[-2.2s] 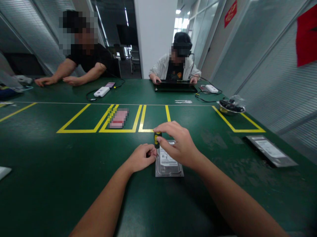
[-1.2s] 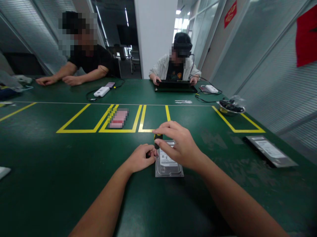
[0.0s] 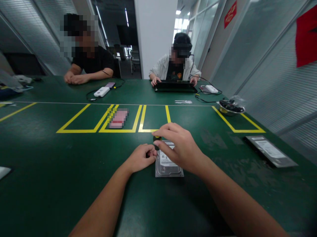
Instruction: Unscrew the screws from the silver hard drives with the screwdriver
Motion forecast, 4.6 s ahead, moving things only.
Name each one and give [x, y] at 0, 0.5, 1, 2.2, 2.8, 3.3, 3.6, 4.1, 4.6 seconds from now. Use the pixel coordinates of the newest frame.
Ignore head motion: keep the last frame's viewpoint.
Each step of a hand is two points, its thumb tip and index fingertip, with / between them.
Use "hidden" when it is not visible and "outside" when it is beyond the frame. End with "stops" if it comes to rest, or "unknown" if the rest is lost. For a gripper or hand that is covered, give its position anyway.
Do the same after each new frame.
black and yellow screwdriver: [157, 143] [158, 143] [158, 143] [205, 153] [200, 151] stops
left hand: [155, 157]/[153, 158] [154, 156]/[153, 158] [154, 157]/[153, 158] [156, 157]/[158, 157] [154, 149]/[154, 152] [152, 141]/[153, 144] [150, 140]/[153, 142] stops
right hand: [158, 142]/[153, 136] [160, 141]/[153, 136] [159, 142]/[155, 138] [203, 156]/[207, 155] [197, 156]/[198, 152] [198, 156]/[198, 153] [208, 156]/[206, 151] [256, 164]/[251, 155] [264, 168]/[261, 159]

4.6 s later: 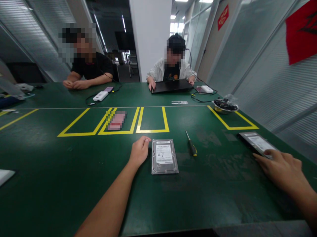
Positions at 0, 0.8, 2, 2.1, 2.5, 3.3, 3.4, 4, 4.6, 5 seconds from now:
left hand: [148, 139]/[151, 141] [148, 140]/[151, 141] [148, 140]/[151, 141] [148, 139]/[151, 141] [148, 138]/[152, 141] [153, 137]/[154, 139] [154, 137]/[155, 140] [171, 153]/[175, 149] [171, 152]/[174, 150] [171, 151]/[172, 150]
right hand: [256, 163]/[253, 154] [262, 163]/[258, 158] [260, 162]/[259, 158] [261, 161]/[260, 158] [261, 161]/[259, 158] [192, 138]/[191, 140] [182, 140]/[182, 143] [175, 147]/[174, 151] stops

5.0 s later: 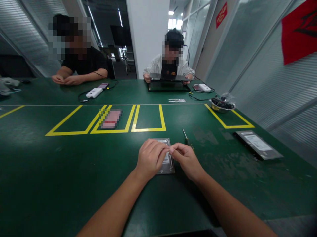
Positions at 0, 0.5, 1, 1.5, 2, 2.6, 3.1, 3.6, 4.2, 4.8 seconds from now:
black and yellow screwdriver: [188, 143] [188, 143] [188, 143] [188, 143] [188, 143] [188, 143] [191, 144] [189, 144] [194, 136] [192, 139]
left hand: [167, 151]/[168, 150] [163, 145]/[163, 147] [163, 147]/[164, 150] [162, 150]/[162, 152] [169, 152]/[168, 153] [168, 152]/[168, 155] [166, 152]/[169, 154] [166, 154]/[166, 154] [164, 161]/[166, 156] [163, 159]/[166, 156]
right hand: [170, 149]/[169, 153] [174, 174]/[170, 146] [177, 176]/[167, 149] [174, 177]/[166, 149] [179, 156]/[175, 145] [182, 147]/[180, 143] [185, 145]/[186, 141] [188, 149]/[190, 144] [198, 132]/[198, 130] [195, 140]/[206, 127]

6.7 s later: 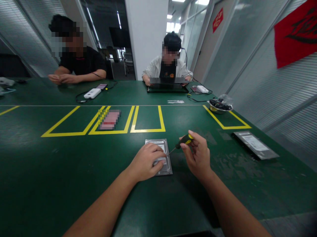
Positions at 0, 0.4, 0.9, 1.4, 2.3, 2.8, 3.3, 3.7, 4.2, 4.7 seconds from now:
black and yellow screwdriver: [182, 143] [182, 143] [188, 140] [192, 139] [192, 140] [185, 141] [182, 142] [182, 142] [182, 143] [178, 142]
left hand: [164, 162]/[168, 158] [163, 162]/[169, 157] [166, 154]/[167, 154] [168, 154]/[167, 155] [168, 154]/[166, 154] [164, 157]/[167, 157] stops
right hand: [182, 146]/[189, 132] [182, 146]/[188, 132] [188, 143]/[197, 129] [192, 142]/[203, 129] [191, 143]/[202, 130] [185, 144]/[194, 130] [182, 145]/[190, 131] [183, 145]/[190, 131] [182, 146]/[188, 131] [179, 147]/[182, 130]

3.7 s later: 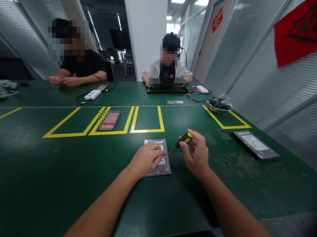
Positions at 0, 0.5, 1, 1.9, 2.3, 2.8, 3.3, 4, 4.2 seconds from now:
black and yellow screwdriver: [181, 142] [180, 142] [176, 142] [172, 138] stops
right hand: [181, 144]/[188, 130] [181, 145]/[186, 131] [177, 147]/[179, 130] [171, 135]/[171, 129] [172, 137]/[173, 131] [170, 137]/[171, 128] [167, 138]/[172, 129] [167, 140]/[170, 129] [169, 138]/[170, 128]

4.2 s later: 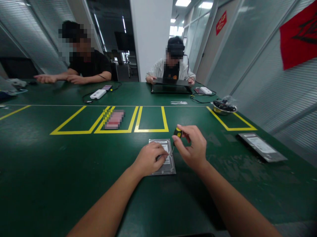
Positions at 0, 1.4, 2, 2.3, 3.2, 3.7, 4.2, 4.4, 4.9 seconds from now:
right hand: [176, 137]/[177, 127] [175, 137]/[178, 126] [174, 137]/[180, 126] [175, 136]/[180, 126] [174, 138]/[180, 126] [177, 137]/[183, 123] [175, 138]/[180, 128] [177, 137]/[180, 125] [177, 137]/[180, 125]

